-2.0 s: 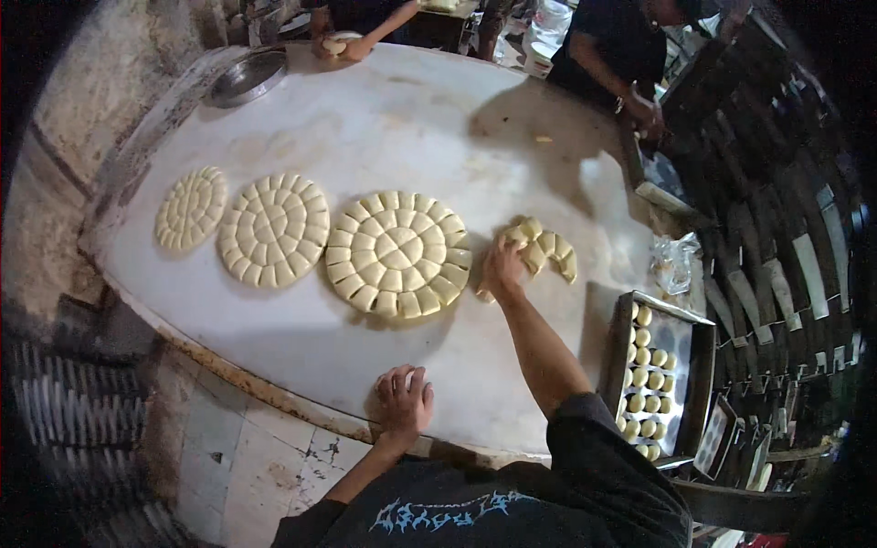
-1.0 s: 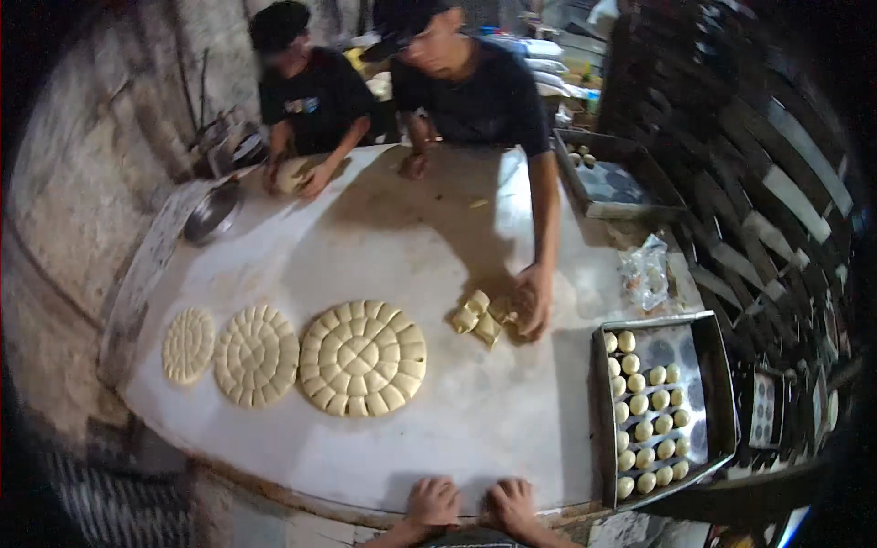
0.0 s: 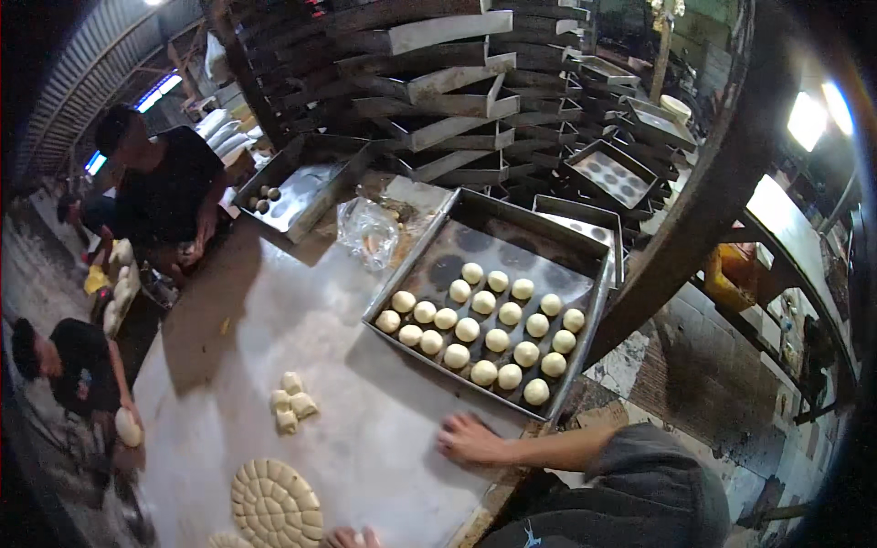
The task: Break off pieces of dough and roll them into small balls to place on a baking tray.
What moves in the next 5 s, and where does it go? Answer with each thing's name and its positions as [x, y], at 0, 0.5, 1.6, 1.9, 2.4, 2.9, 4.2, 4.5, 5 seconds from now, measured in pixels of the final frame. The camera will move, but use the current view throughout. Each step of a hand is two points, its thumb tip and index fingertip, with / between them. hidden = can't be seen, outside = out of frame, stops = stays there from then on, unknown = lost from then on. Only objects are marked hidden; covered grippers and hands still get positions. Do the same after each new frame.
small dough ball: [459, 438] [419, 443] [429, 317] [431, 284] stops
small dough ball: [356, 538] [366, 505] [446, 252] [444, 259] stops
small dough ball: hidden hidden hidden hidden [310, 380] [446, 467] [484, 446] [491, 484] [507, 452]
small dough ball: hidden hidden hidden hidden [295, 409] [419, 503] [371, 543] [418, 547] [386, 543]
left hand: [371, 528]/[363, 529] [379, 496]/[377, 497] [447, 259]/[436, 248] [390, 420]/[378, 413] outside [449, 491]/[422, 488] [388, 529]/[381, 530] [428, 534]/[420, 538] [401, 532]/[392, 531]
right hand: [437, 456]/[438, 444] [412, 462]/[407, 447] [547, 365]/[548, 335] [468, 443]/[460, 427] [294, 376]/[299, 364] [428, 467]/[430, 454] [462, 461]/[455, 452] [480, 488]/[468, 483] [483, 457]/[474, 448]

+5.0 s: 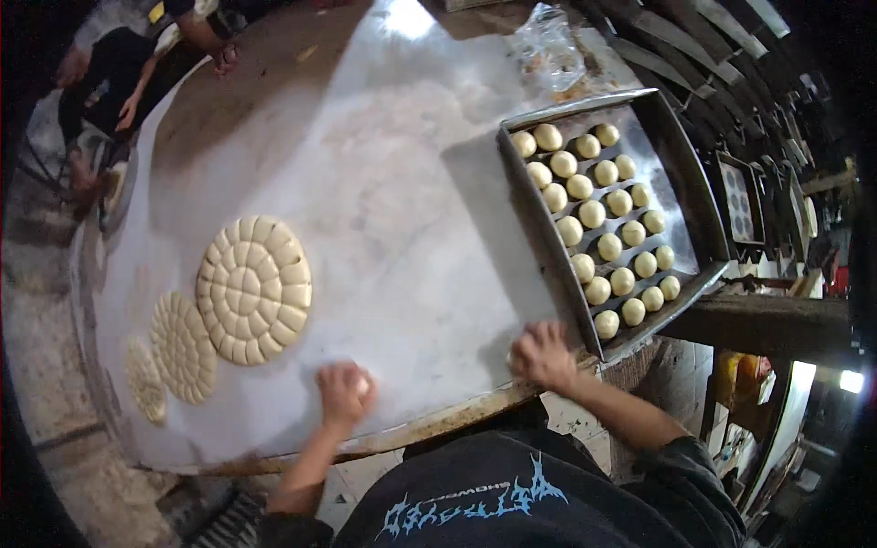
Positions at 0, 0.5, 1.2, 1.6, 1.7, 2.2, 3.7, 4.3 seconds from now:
small dough ball: [528, 356] [512, 305] [583, 127] [576, 128] stops
small dough ball: [359, 386] [350, 345] [416, 365] [647, 131] [668, 115] [602, 127] stops
small dough ball: hidden hidden hidden hidden hidden hidden [522, 326] [457, 326]
small dough ball: hidden hidden hidden hidden hidden hidden [341, 400] [391, 358]
left hand: [375, 374]/[368, 369] [370, 343]/[364, 340] [404, 345]/[401, 339] [590, 189]/[565, 134] [545, 224]/[518, 172] [295, 415]/[295, 404] [367, 389]/[348, 386] [405, 355]/[398, 352]
right hand: [507, 347]/[505, 332] [487, 313]/[487, 297] [582, 115]/[592, 109] [642, 129]/[640, 119] [661, 99]/[652, 106] [599, 142]/[623, 127] [508, 312]/[517, 304] [449, 333]/[449, 324]

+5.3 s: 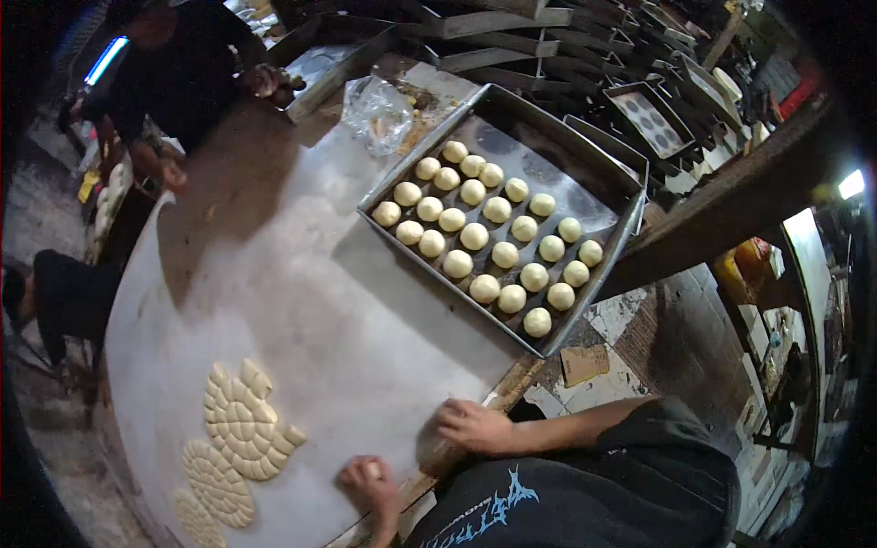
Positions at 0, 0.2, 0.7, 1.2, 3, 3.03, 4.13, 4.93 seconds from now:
small dough ball: [459, 423] [494, 342] [605, 230] stops
small dough ball: [371, 471] [350, 442] [538, 229] [582, 213] stops
small dough ball: hidden hidden hidden hidden [413, 371] [407, 379] [468, 363] [569, 178]
small dough ball: hidden hidden hidden hidden [355, 460] [367, 449] [333, 461] [371, 433]
left hand: [371, 451]/[367, 454] [355, 430]/[352, 435] [553, 256]/[551, 228] [468, 342]/[458, 327] [365, 441]/[362, 444] [367, 426]/[364, 429] [344, 447]/[341, 450] [364, 414]/[367, 417]
right hand: [458, 429]/[438, 417] [498, 348]/[491, 326] [614, 248]/[621, 232] [495, 422]/[491, 412] [414, 365]/[418, 357] [403, 371]/[407, 364] [457, 368]/[446, 354] [546, 182]/[552, 173]

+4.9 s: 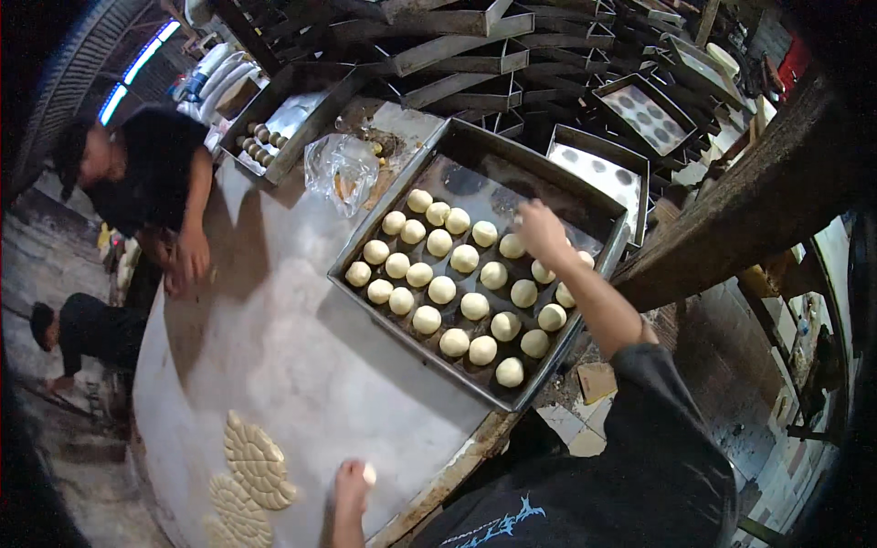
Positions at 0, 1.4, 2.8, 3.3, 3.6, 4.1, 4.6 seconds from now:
small dough ball: [528, 219] hidden [494, 209] stops
small dough ball: [366, 474] hidden [521, 228] stops
small dough ball: hidden [272, 413] [400, 446] [388, 425] [451, 420] [412, 405] [435, 334]
small dough ball: hidden hidden [358, 491] [347, 466] [343, 507] [318, 480] [345, 479]
left hand: [360, 457]/[364, 459] [366, 524]/[346, 524] [358, 480]/[347, 480] [347, 454]/[342, 453] [347, 495]/[345, 494] [327, 466]/[325, 468] [339, 468]/[340, 465]
right hand: [513, 220]/[520, 209] [262, 410]/[261, 396] [401, 453]/[389, 438] [385, 426]/[380, 419] [448, 426]/[436, 413] [405, 414]/[388, 403] [438, 361]/[431, 350]

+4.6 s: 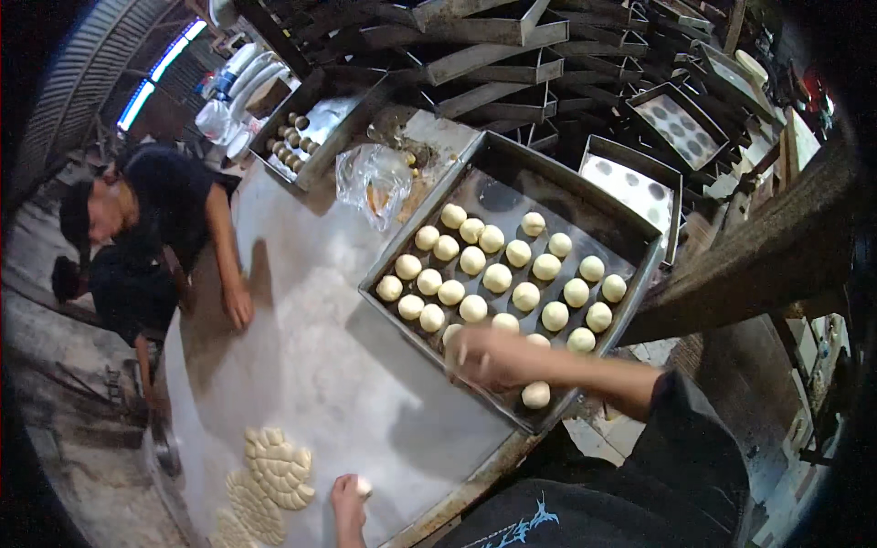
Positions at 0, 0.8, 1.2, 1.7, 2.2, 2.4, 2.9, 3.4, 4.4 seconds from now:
small dough ball: [463, 353] hidden hidden hidden hidden [480, 197] stops
small dough ball: [360, 486] [405, 270] hidden hidden hidden [506, 205] stops
small dough ball: hidden hidden hidden [276, 402] [379, 387] [435, 398] [458, 433] [497, 451] [419, 410]
small dough ball: hidden hidden hidden hidden [393, 389] [445, 411] [382, 531] [384, 532] hidden
left hand: [355, 474]/[356, 471] [411, 263]/[405, 244] [368, 533]/[351, 536] [366, 530]/[350, 536] [372, 523]/[357, 524] [412, 456]/[387, 443] [391, 516]/[377, 513] [401, 521]/[392, 519] [350, 460]/[345, 463]
right hand: [465, 381]/[458, 370] [535, 447]/[535, 440] [386, 427]/[377, 416] [270, 409]/[264, 397] [368, 369]/[366, 370] [429, 380]/[423, 379] [439, 446]/[446, 430] [485, 462]/[469, 446] [398, 418]/[399, 407]

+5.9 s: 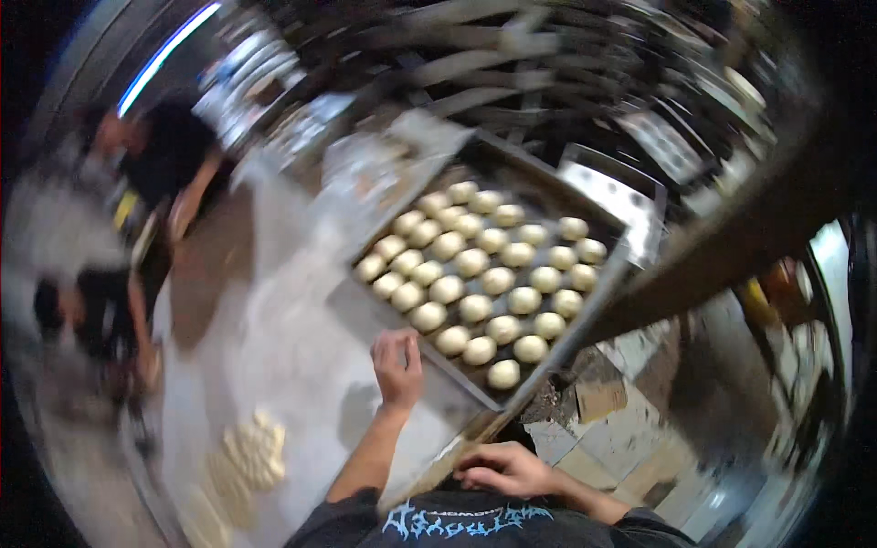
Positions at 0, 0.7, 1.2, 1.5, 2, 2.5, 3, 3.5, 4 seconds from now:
small dough ball: hidden [294, 413] [407, 361] [435, 404] [458, 408] [427, 388] [391, 397] [505, 239] [554, 200]
small dough ball: hidden [286, 422] [432, 441] [337, 504] [343, 502] [321, 469] [330, 439] [329, 455] [495, 200]
left hand: [415, 340]/[410, 332] [359, 485]/[336, 482] [431, 437]/[431, 440] [338, 492]/[333, 495] [350, 491]/[335, 490] [333, 455]/[321, 454] [340, 427]/[337, 428] [339, 439]/[330, 439] [503, 209]/[498, 188]
right hand: [469, 473]/[456, 464] [284, 417]/[285, 399] [389, 361]/[393, 355] [414, 405]/[433, 395] [442, 415]/[438, 402] [408, 400]/[404, 389] [375, 410]/[372, 398] [503, 265]/[495, 242] [598, 267]/[609, 244]

